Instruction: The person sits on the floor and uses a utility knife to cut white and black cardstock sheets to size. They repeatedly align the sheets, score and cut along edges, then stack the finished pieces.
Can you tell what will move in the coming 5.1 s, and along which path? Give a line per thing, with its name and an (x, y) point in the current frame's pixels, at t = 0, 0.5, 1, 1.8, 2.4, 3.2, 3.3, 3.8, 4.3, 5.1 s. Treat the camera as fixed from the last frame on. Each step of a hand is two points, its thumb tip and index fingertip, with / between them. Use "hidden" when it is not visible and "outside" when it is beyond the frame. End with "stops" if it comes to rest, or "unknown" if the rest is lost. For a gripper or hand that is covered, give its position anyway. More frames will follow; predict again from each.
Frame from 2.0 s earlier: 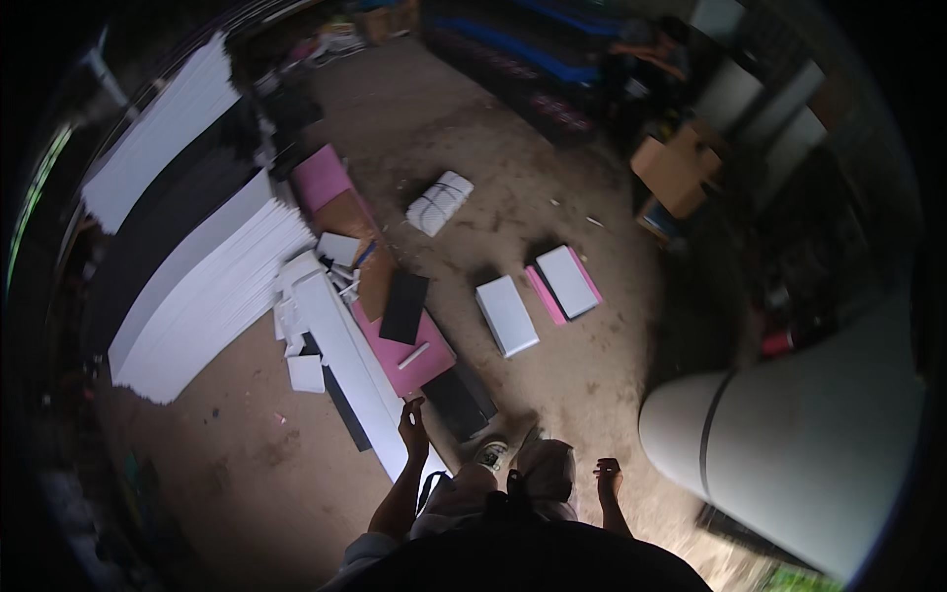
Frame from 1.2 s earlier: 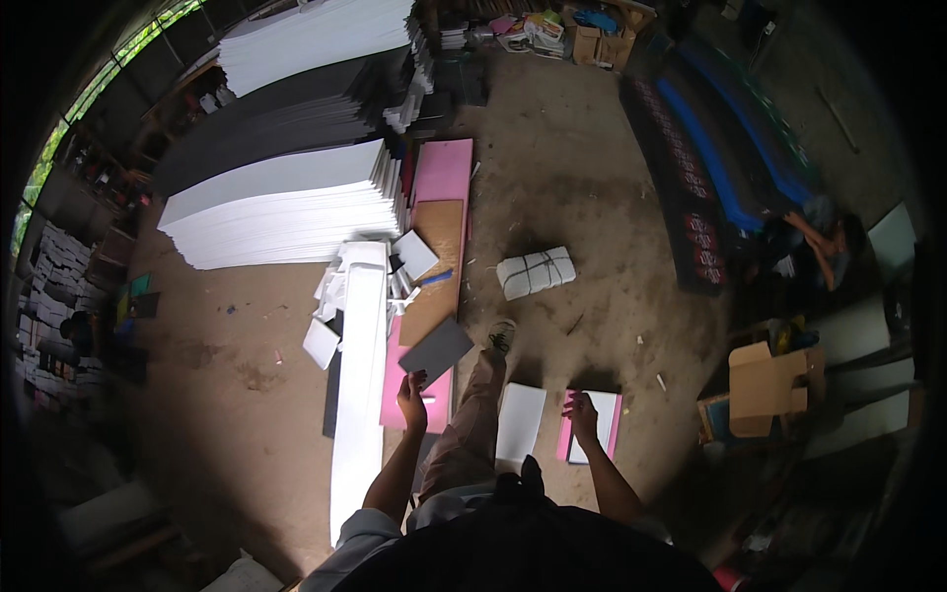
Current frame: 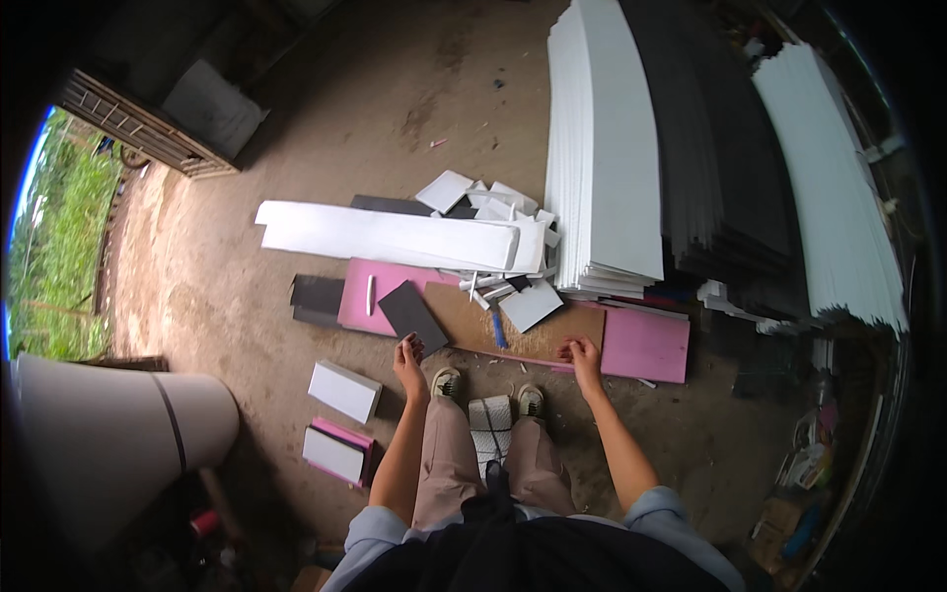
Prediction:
long white foam strip: (392, 234) (392, 234) (420, 234) (372, 205) (470, 296) (372, 270) (365, 273) (343, 291) (337, 297) (349, 323)
left hand: (403, 342)/(413, 335) (444, 314)/(449, 310) (439, 299)/(442, 293) (420, 312)/(413, 299) (411, 363)/(418, 355) (360, 357)/(356, 347) (359, 360)/(356, 349) (333, 386)/(333, 377) (321, 386)/(317, 379) (307, 384)/(303, 377)
right hand: (572, 343)/(565, 341) (524, 279)/(527, 276) (504, 248)/(514, 245) (485, 333)/(492, 327) (456, 292)/(464, 281) (387, 313)/(386, 304) (381, 319)/(379, 310) (421, 263)/(411, 265) (395, 284)/(393, 280) (388, 352)/(384, 338)

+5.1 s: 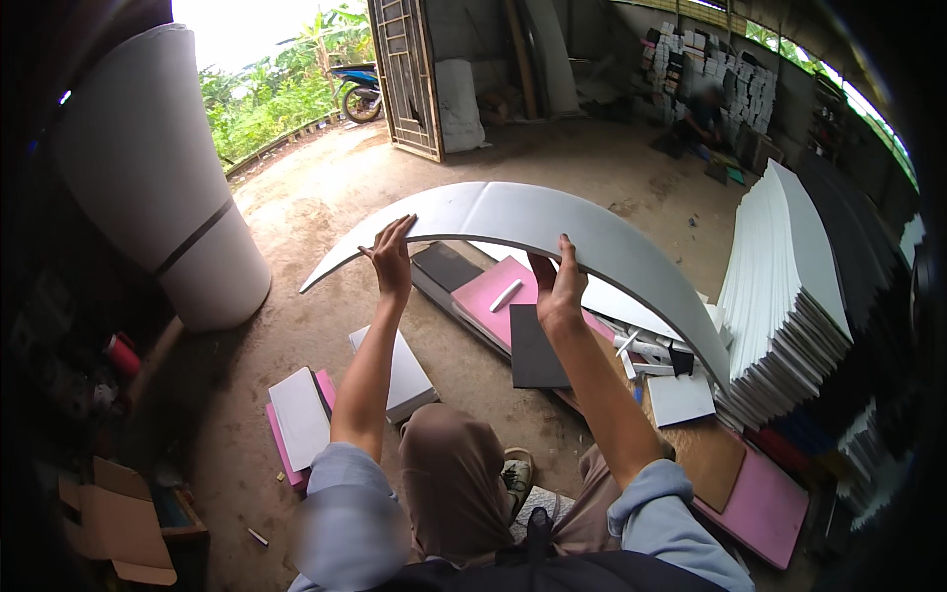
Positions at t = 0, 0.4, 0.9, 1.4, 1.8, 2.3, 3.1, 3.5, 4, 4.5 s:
long white foam strip: (518, 215) (592, 262) (681, 367) (698, 452) (699, 445) (696, 438) (682, 440) (679, 455) (678, 446) (675, 433)
black rectangular template sheet: (537, 348) (537, 348) (537, 348) (537, 348) (537, 348) (551, 333) (543, 335) stops
blue utility knife: (638, 394) (638, 394) (638, 394) (638, 394) (638, 394) (638, 425) (630, 444) (708, 428) (659, 410) (659, 410)
left hand: (406, 232)/(414, 214) (489, 258)/(502, 243) (590, 336)/(612, 326) (644, 428)/(669, 414) (576, 367)/(587, 354) (556, 375)/(558, 358) (572, 353)/(557, 342) (564, 374)/(543, 366) (573, 378)/(555, 368) (578, 374)/(570, 354)
right hand: (564, 234)/(559, 235) (638, 292)/(632, 292) (758, 423)/(754, 422) (762, 502)/(760, 506) (730, 453)/(730, 447) (634, 430)/(642, 430) (630, 477)/(637, 478) (708, 465)/(715, 459) (667, 407)/(669, 393) (678, 372)/(677, 366)

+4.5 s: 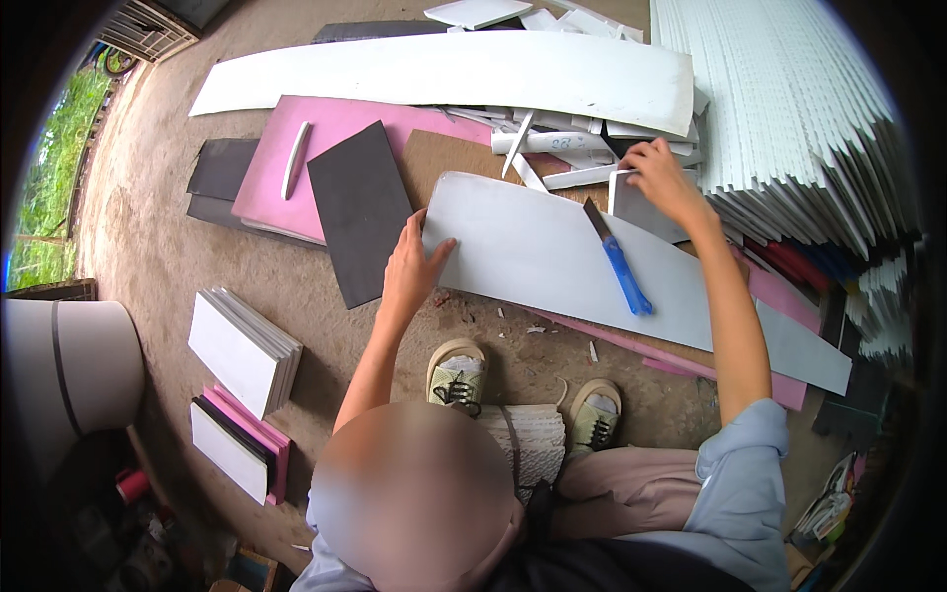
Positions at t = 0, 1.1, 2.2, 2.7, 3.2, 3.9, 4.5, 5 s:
long white foam strip: (648, 277) (662, 293) (662, 293) (659, 295) (672, 273) stops
black rectangular template sheet: (363, 212) (361, 208) (533, 258) (533, 257) (540, 236) (543, 233) (548, 237) (542, 230)
blue utility knife: (620, 265) (620, 265) (709, 298) (700, 290) stops
white square foam offcut: (648, 204) (590, 61) (503, 94) stops
left hand: (451, 241)/(425, 211) (419, 246)/(403, 230) (454, 184)/(452, 177) (461, 302)/(456, 233) (473, 276)/(467, 215) (466, 269)/(468, 214) (459, 270)/(468, 216) (446, 221)/(435, 197)
right hand: (632, 179)/(627, 168) (662, 79)/(685, 74) (698, 283)/(715, 270) (604, 265)/(628, 240) (616, 241)/(636, 215) (613, 237)/(634, 205) (613, 253)/(637, 224) (617, 249)/(642, 220)

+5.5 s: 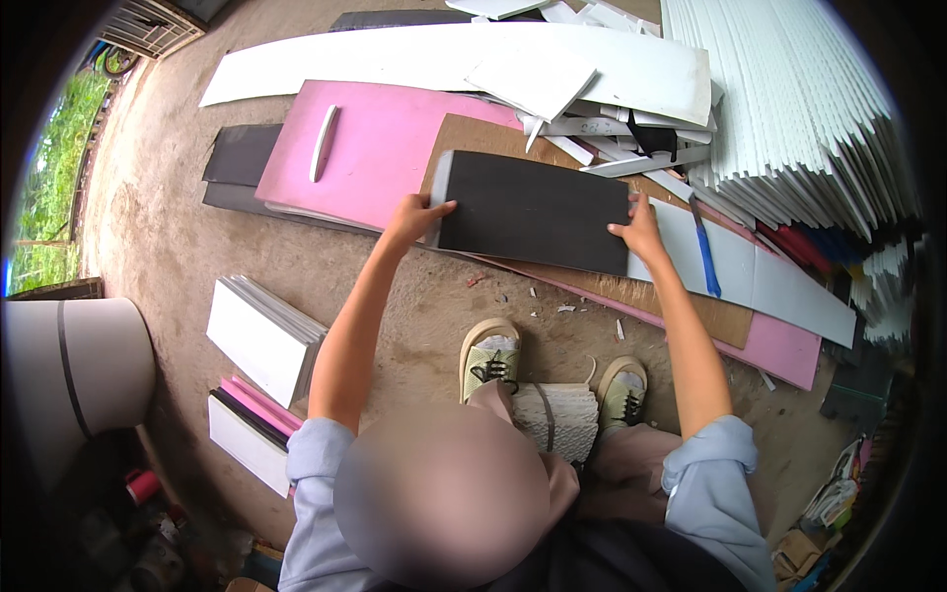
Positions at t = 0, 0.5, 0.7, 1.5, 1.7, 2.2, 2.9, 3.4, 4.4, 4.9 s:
blue utility knife: (706, 253) (706, 253) (706, 253) (697, 237) (653, 246) (643, 256) (646, 342) (694, 240) (644, 230) (636, 318)
left hand: (459, 205)/(447, 211) (570, 258)/(580, 192) (585, 279)/(606, 210) unknown
right hand: (611, 229)/(633, 199) (598, 228)/(620, 197) (594, 230)/(617, 201) (662, 232)/(673, 232) (623, 217)/(629, 222) (609, 225)/(615, 231) (611, 309)/(623, 304) (658, 234)/(648, 259) (616, 209)/(620, 210) (609, 290)/(615, 284)

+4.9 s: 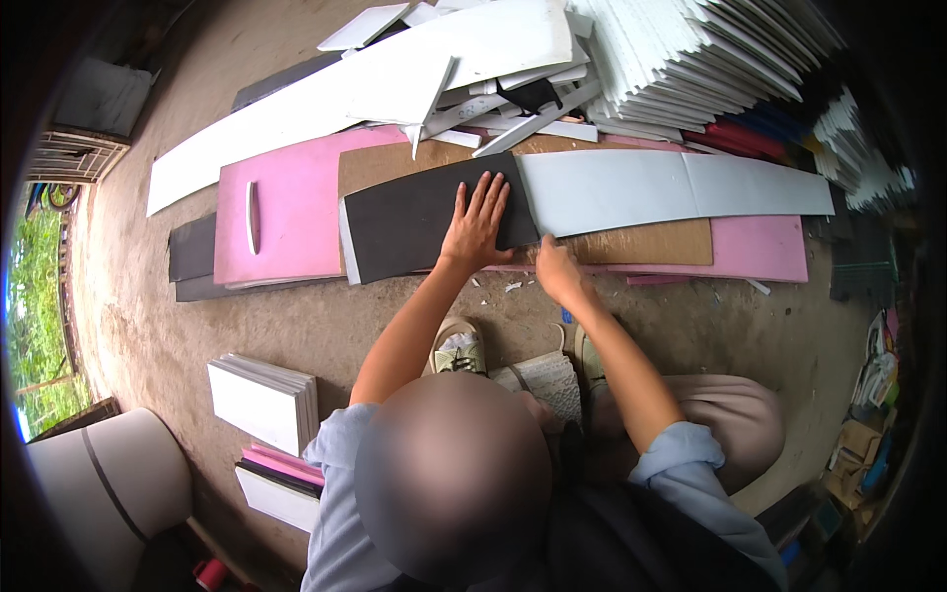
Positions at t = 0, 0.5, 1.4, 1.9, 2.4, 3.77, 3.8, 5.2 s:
long white foam strip: (595, 191) (595, 191) (595, 191) (595, 191) (595, 191) (626, 191) (627, 192) (609, 181)
black rectangular template sheet: (438, 216) (438, 216) (438, 216) (438, 216) (393, 178) (325, 166) stops
blue utility knife: (556, 277) (561, 258) (537, 218) (564, 286) (555, 174) (583, 160) (582, 161) (558, 284)
left hand: (511, 254)/(505, 186) (510, 252)/(500, 183) (515, 257)/(507, 189) (517, 248)/(507, 181) (467, 211)/(484, 181) (464, 207)/(449, 196) stops
right hand: (545, 256)/(551, 247) (549, 238)/(558, 242) (525, 201)/(534, 198) (550, 270)/(555, 263) (536, 190)/(547, 152) (577, 174)/(587, 160) (576, 177)/(586, 163) (548, 280)/(557, 266)

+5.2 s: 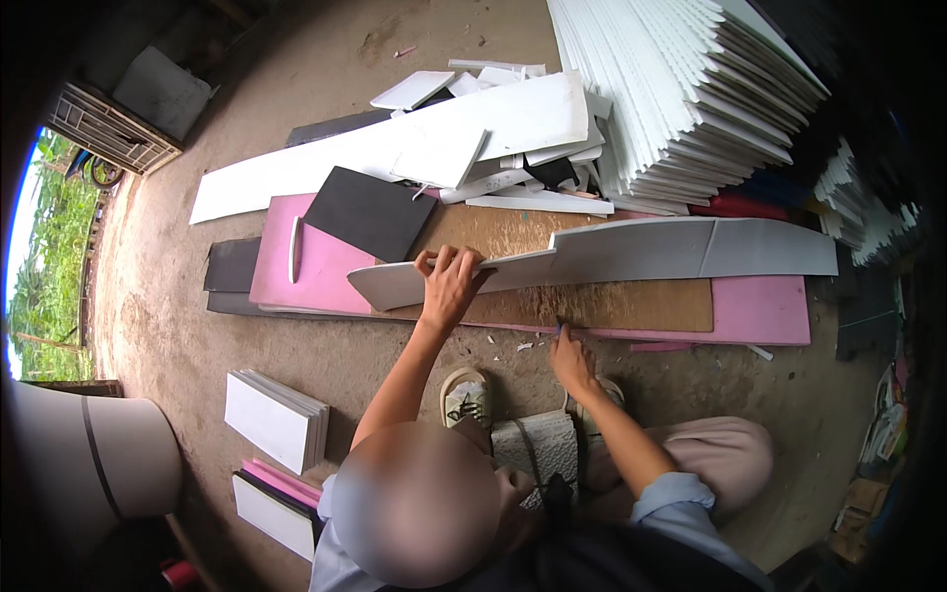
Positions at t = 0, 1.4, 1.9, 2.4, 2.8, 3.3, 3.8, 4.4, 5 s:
long white foam strip: (614, 252) (631, 248) (646, 248) (680, 245) stops
black rectangular template sheet: (370, 215) (370, 215) (370, 215) (370, 215) (370, 215) (370, 215) (370, 215) (300, 242) (413, 291)
blue utility knife: (567, 346) (584, 260) (571, 266) (555, 305) (577, 305) (547, 241) (654, 251) (559, 261) (534, 236)
white rectangular foam piece: hidden hidden hidden (453, 287) (446, 264) (411, 197) (536, 230) (455, 278) (437, 293)
left hand: (491, 272)/(479, 260) (487, 273)/(477, 260) (485, 273)/(475, 260) (486, 283)/(477, 271) (454, 246)/(437, 231) (367, 255)/(360, 249) (410, 280)/(402, 279) (263, 308)/(271, 307) (332, 307)/(337, 306)
right hand: (557, 343)/(567, 330) (586, 275)/(590, 262) (571, 272)/(581, 278) (556, 314)/(564, 306) (577, 309)/(583, 303) (537, 216)/(533, 216) (629, 246)/(643, 243) (538, 268)/(550, 261) (532, 242)/(546, 231)

